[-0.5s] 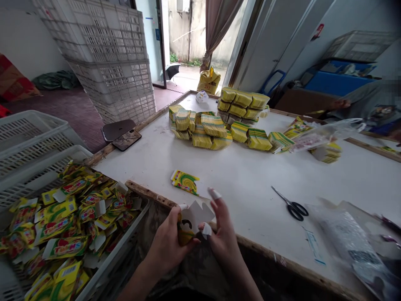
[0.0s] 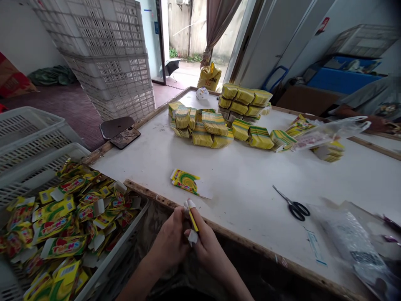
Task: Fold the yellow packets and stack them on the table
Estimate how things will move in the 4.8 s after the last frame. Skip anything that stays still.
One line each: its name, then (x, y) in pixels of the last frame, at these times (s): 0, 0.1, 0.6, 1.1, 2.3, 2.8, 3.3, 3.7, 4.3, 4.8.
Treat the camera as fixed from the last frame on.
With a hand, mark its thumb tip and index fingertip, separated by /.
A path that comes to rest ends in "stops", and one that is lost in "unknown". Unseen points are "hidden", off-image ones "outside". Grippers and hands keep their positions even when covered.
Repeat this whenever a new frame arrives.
yellow packet: (192, 222) (190, 222) (186, 224) (170, 215) hidden hidden hidden hidden hidden hidden
yellow packet: (185, 181) (185, 181) (185, 181) (185, 181) (166, 211) (176, 215) (187, 221) (192, 228) (183, 225) (167, 214)
left hand: (190, 231)/(190, 213) (189, 230)/(187, 206) (187, 234)/(182, 208) (175, 221)/(163, 195) unknown
right hand: (187, 229)/(184, 204) (190, 227)/(188, 200) (189, 237)/(182, 228) (183, 224)/(189, 192) (172, 229)/(179, 211) (196, 216)/(192, 220) (200, 219)/(208, 194) (188, 221)/(183, 203) (192, 230)/(182, 209) (184, 222)/(183, 197)

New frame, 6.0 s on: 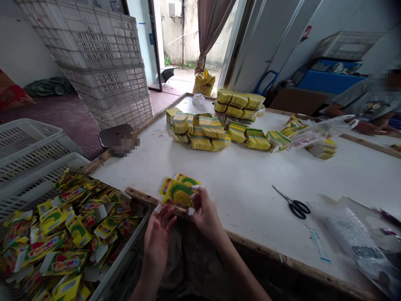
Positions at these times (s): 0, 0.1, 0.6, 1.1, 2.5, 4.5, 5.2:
yellow packet: (177, 194) (159, 219) (168, 217) (178, 241) (186, 229) hidden hidden
yellow packet: (189, 181) (189, 181) (189, 181) (189, 181) (189, 181) (162, 221) (192, 227)
left hand: (156, 218)/(163, 207) (147, 222)/(160, 204) (160, 230)/(165, 209) (170, 270)/(174, 208) (185, 240)/(182, 217) unknown
right hand: (191, 211)/(190, 192) (182, 230)/(179, 206) (174, 238)/(180, 224) (198, 232)/(189, 239) (196, 235)/(188, 227) (169, 243)/(170, 224) (197, 232)/(202, 204)

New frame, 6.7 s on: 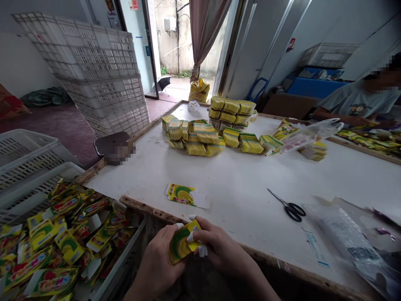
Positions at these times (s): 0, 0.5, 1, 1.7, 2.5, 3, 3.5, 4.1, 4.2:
yellow packet: (185, 241) (81, 235) hidden hidden hidden hidden hidden hidden hidden
yellow packet: (181, 194) (182, 191) (181, 192) (179, 195) (171, 220) (179, 231) (189, 230) (188, 233) (185, 234)
left hand: (183, 252)/(183, 230) (109, 232)/(120, 226) (188, 248)/(188, 247) (177, 232)/(179, 230) (153, 225)/(176, 213) (173, 251)/(175, 204) (195, 245)/(183, 216) (185, 242)/(181, 216) (183, 242)/(180, 218)
right hand: (195, 248)/(188, 244) (191, 207)/(191, 194) (196, 198)/(195, 195) (195, 206)/(191, 200) (183, 241)/(183, 227) (198, 227)/(187, 233) (194, 220)/(183, 210) (196, 236)/(186, 213) (195, 237)/(185, 214)

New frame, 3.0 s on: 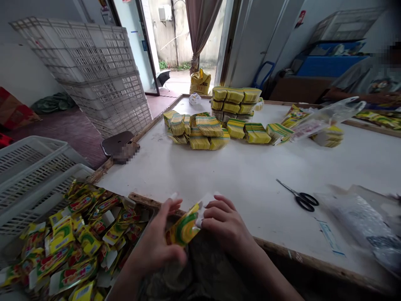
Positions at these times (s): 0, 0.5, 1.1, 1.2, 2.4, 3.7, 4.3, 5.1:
yellow packet: (186, 226) (196, 224) (196, 227) (194, 228) (178, 230) hidden hidden hidden
left hand: (182, 245)/(182, 200) (204, 239)/(190, 210) (194, 235)/(188, 210) (192, 235)/(188, 212) (182, 241)/(172, 214) (99, 238)/(92, 235) (124, 230)/(121, 221) unknown
right hand: (206, 221)/(195, 227) (201, 214)/(190, 205) (204, 229)/(193, 208) (203, 230)/(192, 209) (186, 239)/(183, 212) (199, 219)/(197, 218) (199, 219)/(195, 221) (201, 124)/(211, 113)

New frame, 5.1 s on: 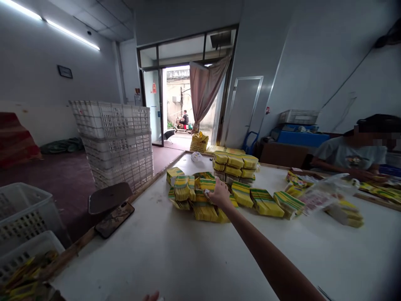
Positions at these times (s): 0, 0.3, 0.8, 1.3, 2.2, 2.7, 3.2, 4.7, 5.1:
stack of flat yellow packets: (212, 187) (208, 186) (220, 190) (222, 238) outside outside outside outside outside
right hand: (206, 190)/(215, 179) (199, 190)/(214, 178) (219, 187)/(222, 184) (235, 257)/(222, 211) outside/(206, 284) outside outside outside outside

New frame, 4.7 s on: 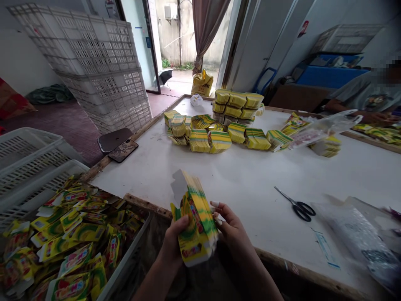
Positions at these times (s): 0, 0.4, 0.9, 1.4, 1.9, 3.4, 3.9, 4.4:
stack of flat yellow packets: (195, 222) (186, 204) (182, 196) (183, 195) (184, 195) (195, 200) (191, 201) (188, 198)
right hand: (214, 217)/(211, 205) (213, 215)/(208, 212) (204, 203)/(202, 210) (212, 214)/(209, 211) (211, 218)/(205, 213) (212, 213)/(217, 225) (225, 201)/(219, 208) (220, 202)/(216, 205)

